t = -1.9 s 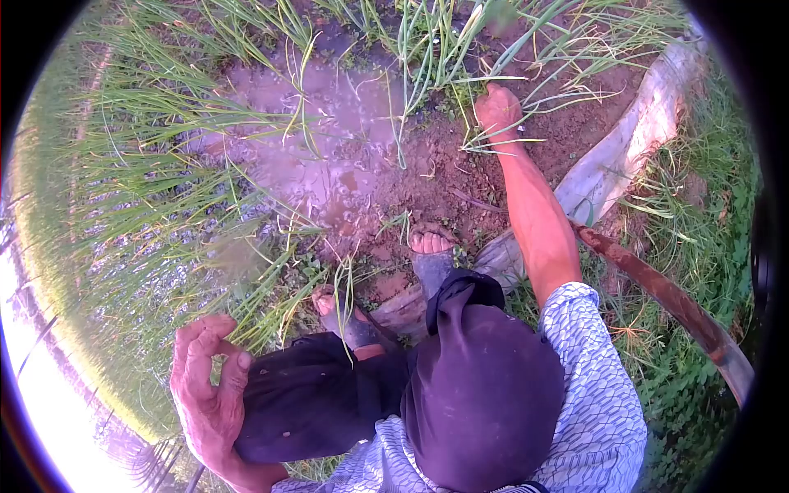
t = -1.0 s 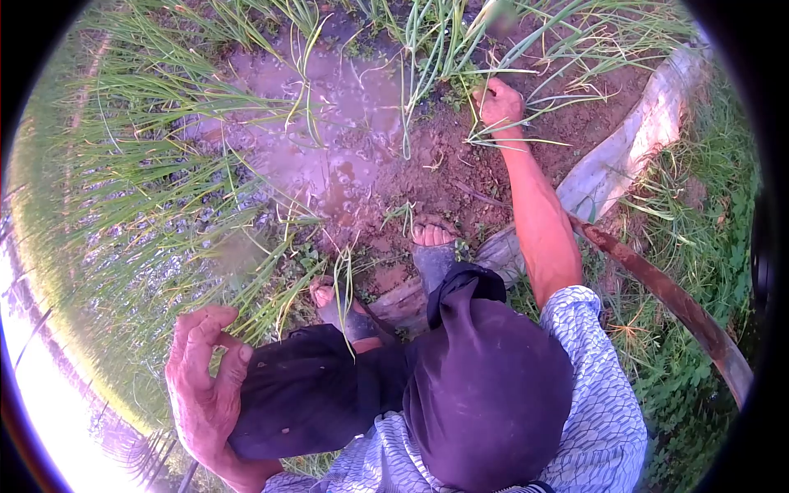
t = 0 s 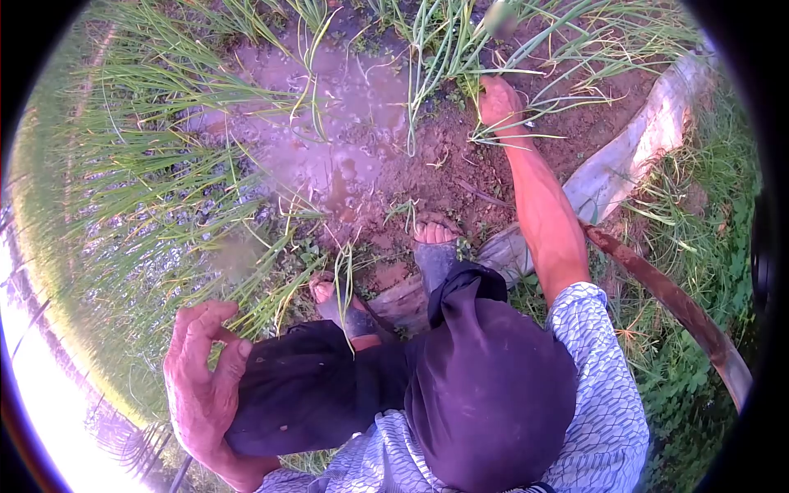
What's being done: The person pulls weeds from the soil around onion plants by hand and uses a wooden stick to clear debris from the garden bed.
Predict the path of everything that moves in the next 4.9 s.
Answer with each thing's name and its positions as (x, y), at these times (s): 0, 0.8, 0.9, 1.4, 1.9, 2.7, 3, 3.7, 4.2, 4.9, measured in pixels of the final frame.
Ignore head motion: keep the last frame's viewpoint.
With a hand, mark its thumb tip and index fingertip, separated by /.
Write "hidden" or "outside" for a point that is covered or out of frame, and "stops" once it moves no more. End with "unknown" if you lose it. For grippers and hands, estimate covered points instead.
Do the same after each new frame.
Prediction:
bunch of small green weeds: (472, 88) (461, 83) (461, 83) (452, 96) (434, 113) (434, 110) (413, 127) (444, 94) (463, 71) (453, 70)
left hand: (246, 347)/(230, 312) (246, 347)/(227, 313) (245, 346)/(225, 311) (243, 346)/(224, 312) (249, 349)/(224, 317) (251, 355)/(224, 325) (249, 354)/(223, 323) (246, 352)/(225, 321) (239, 348)/(212, 321) (246, 340)/(221, 310)
right hand: (482, 92)/(481, 83) (458, 83)/(458, 71) (456, 81)/(461, 71) (457, 100)/(458, 88) (444, 112)/(443, 105) (439, 118)/(434, 99) (427, 120)/(420, 115) (453, 99)/(451, 84) (468, 64)/(473, 55) (457, 66)/(447, 57)

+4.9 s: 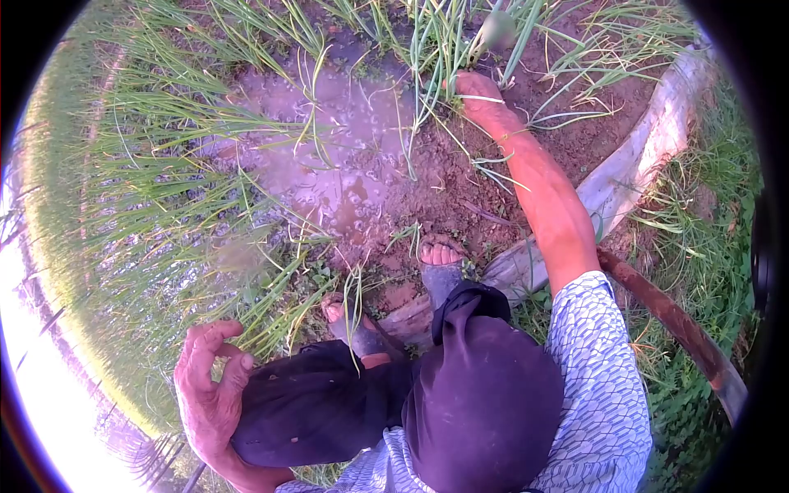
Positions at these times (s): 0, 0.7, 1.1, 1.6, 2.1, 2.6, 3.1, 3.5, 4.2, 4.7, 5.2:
bunch of small green weeds: (452, 91) (434, 81) (435, 86) (447, 86) (452, 63) (429, 68) (445, 53) (451, 47) (422, 61) (421, 62) (415, 44)
right hand: (456, 87)/(445, 79) (432, 79)/(432, 68) (438, 99)/(431, 80) (447, 78)/(454, 68) (457, 60)/(461, 57) (430, 63)/(428, 57) (447, 37)/(454, 21) (449, 43)/(450, 38) (423, 49)/(425, 50) (418, 58)/(421, 46) (419, 35)/(418, 33)

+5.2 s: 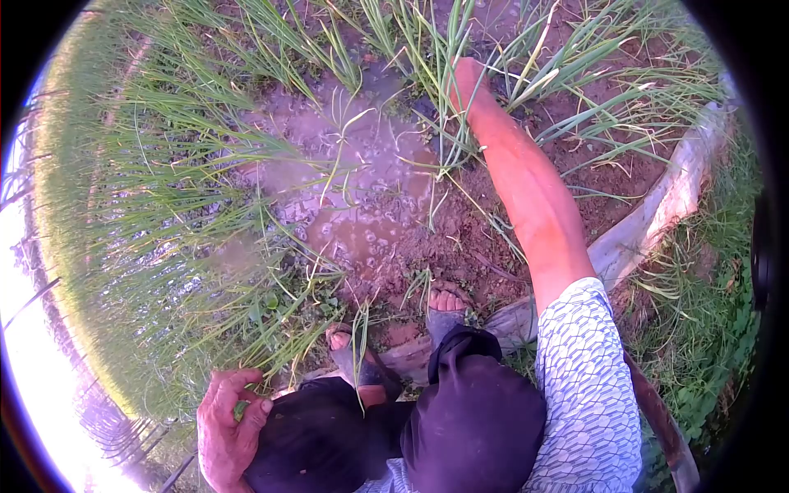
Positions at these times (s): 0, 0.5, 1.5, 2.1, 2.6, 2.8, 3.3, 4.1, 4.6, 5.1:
bunch of small green weeds: (450, 86) (464, 107) hidden hidden hidden hidden hidden hidden hidden hidden
left hand: (279, 403)/(255, 381) (266, 407)/(245, 385) (268, 464)/(258, 460) (263, 475)/(246, 452) (280, 466)/(262, 440) (279, 463)/(260, 435) (281, 459)/(264, 433) (277, 454)/(262, 430) (275, 453)/(257, 430) (273, 451)/(255, 426)
right hand: (455, 78)/(453, 75) (462, 96)/(466, 95) (429, 310)/(428, 290) (421, 180)/(435, 170) (436, 144)/(440, 138) (420, 146)/(423, 138) (433, 136)/(445, 133) (430, 181)/(429, 174) (399, 145)/(399, 140) (396, 114)/(391, 109)

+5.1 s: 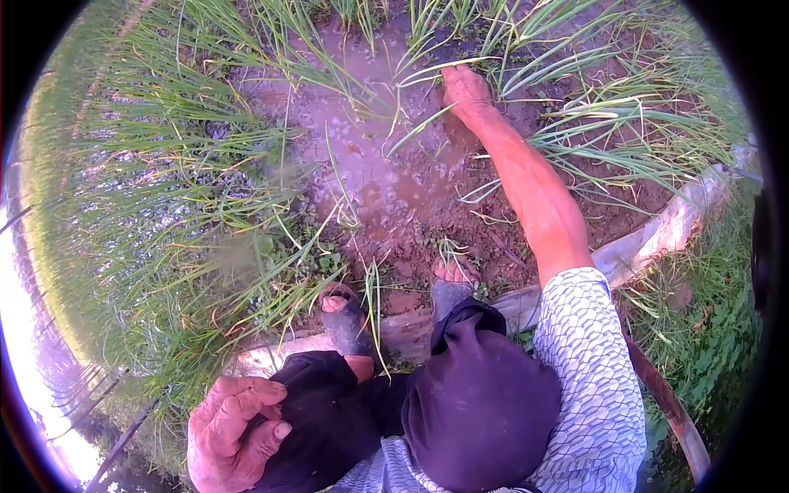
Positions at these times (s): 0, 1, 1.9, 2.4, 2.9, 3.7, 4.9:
bunch of muddy green weeds: hidden hidden hidden hidden hidden (499, 39) (481, 54)
left hand: (304, 431)/(276, 396) (296, 431)/(267, 397) (256, 429)/(248, 397) (282, 434)/(257, 402) (288, 427)/(263, 400) (275, 424)/(270, 391) (271, 409)/(270, 382)
right hand: (452, 82)/(447, 76) (459, 64)/(458, 58) (408, 44)/(409, 48) (430, 79)/(427, 76) (434, 57)/(431, 53) (503, 39)/(505, 35) (488, 54)/(480, 41)

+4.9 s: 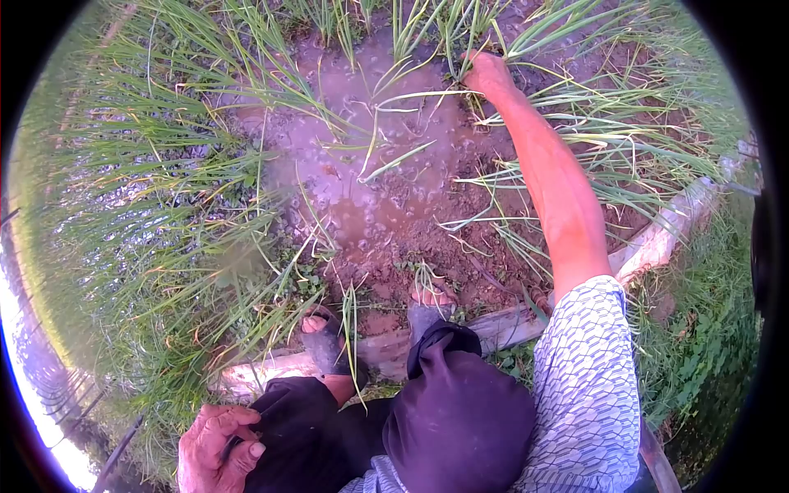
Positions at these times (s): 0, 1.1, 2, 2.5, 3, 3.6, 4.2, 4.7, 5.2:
bunch of muddy green weeds: (466, 71) (461, 67) (478, 97) (490, 72) (537, 63) (454, 105) (423, 132) (440, 95) (424, 115)
left hand: (257, 447)/(253, 422) (267, 441)/(243, 419) (271, 435)/(245, 412) (277, 446)/(251, 422) stops
right hand: (473, 72)/(466, 58) (464, 63)/(466, 59) (482, 113)/(481, 88) (494, 71)/(489, 59) (534, 42)/(527, 37) (456, 90)/(463, 92) (412, 128)/(411, 124) (441, 79)/(443, 78) (424, 101)/(426, 91)

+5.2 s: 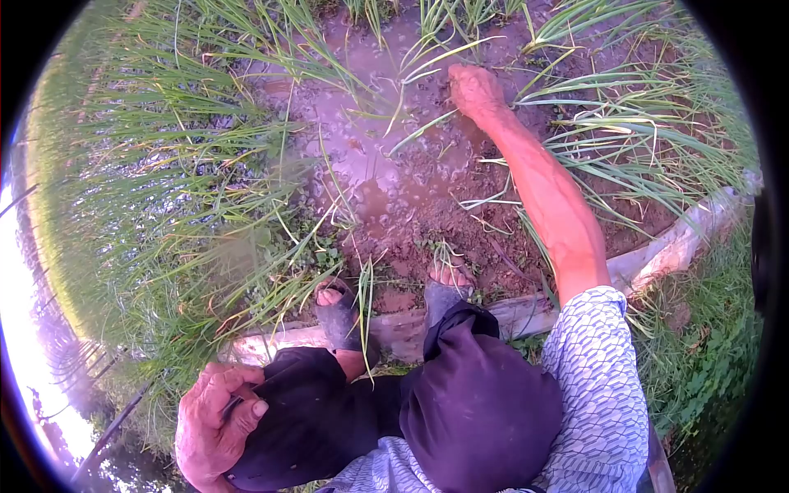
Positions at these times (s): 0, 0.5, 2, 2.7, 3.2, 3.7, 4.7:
bunch of muddy green weeds: (451, 94) hidden hidden (541, 69) (532, 69) (516, 66) (479, 40)
left hand: (273, 409)/(250, 382) (274, 418)/(257, 387) (275, 436)/(256, 403) (246, 416)/(248, 390) (268, 411)/(248, 383) stops
right hand: (451, 80)/(454, 71) (445, 116)/(450, 111) (490, 96)/(489, 92) (545, 66)/(545, 61) (534, 62)/(537, 60) (515, 61)/(515, 52) (475, 40)/(478, 28)

